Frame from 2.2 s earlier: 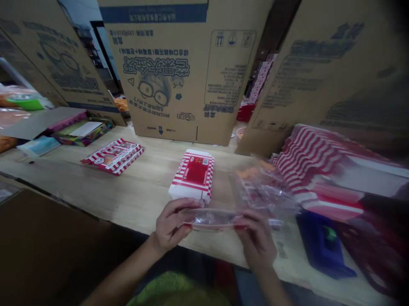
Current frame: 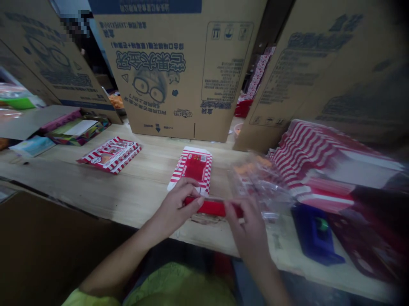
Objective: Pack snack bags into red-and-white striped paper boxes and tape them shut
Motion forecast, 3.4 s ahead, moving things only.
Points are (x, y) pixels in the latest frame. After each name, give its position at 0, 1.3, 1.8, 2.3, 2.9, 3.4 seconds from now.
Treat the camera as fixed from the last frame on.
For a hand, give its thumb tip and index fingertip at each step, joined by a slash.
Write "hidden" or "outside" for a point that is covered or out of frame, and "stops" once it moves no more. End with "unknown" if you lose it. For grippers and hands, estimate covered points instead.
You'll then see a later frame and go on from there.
filled red-and-white striped paper box: (210, 209) (212, 215) (215, 214) (217, 213) (218, 215) (215, 221)
left hand: (201, 199)/(199, 204) (212, 207)/(220, 198) (210, 204)/(218, 199) (211, 201)/(218, 197) (212, 201)/(216, 197) (208, 209)/(206, 203)
right hand: (228, 204)/(227, 206) (229, 195)/(234, 191) unknown

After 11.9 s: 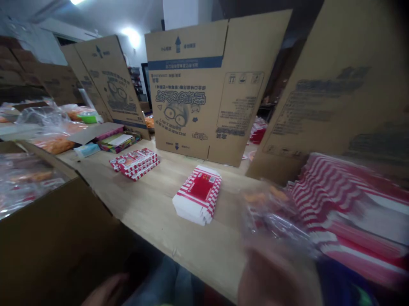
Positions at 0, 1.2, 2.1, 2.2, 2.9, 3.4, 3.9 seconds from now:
empty red-and-white striped paper box: (199, 192) (182, 213) (172, 251) (173, 237) (182, 240) stops
left hand: (141, 255)/(149, 255) (183, 212)/(191, 196) (182, 253)/(187, 243) (178, 238)/(182, 227) (179, 235)/(184, 230) (179, 233)/(178, 207) (181, 224)/(181, 214)
right hand: (249, 238)/(230, 227) (208, 206)/(213, 200) (197, 238)/(199, 240) (206, 234)/(213, 229) (200, 223)/(203, 221) (206, 229)/(213, 217) (206, 225)/(208, 222)

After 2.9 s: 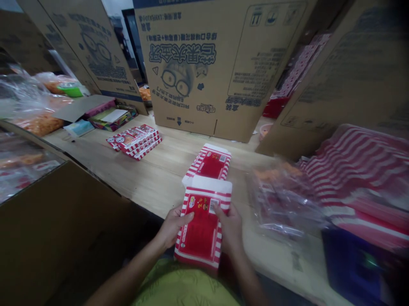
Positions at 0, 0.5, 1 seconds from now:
left hand: (194, 215)/(197, 209) (194, 213)/(189, 187) (194, 204)/(192, 194)
right hand: (215, 204)/(217, 200) (221, 209)/(227, 196) (220, 204)/(221, 201)

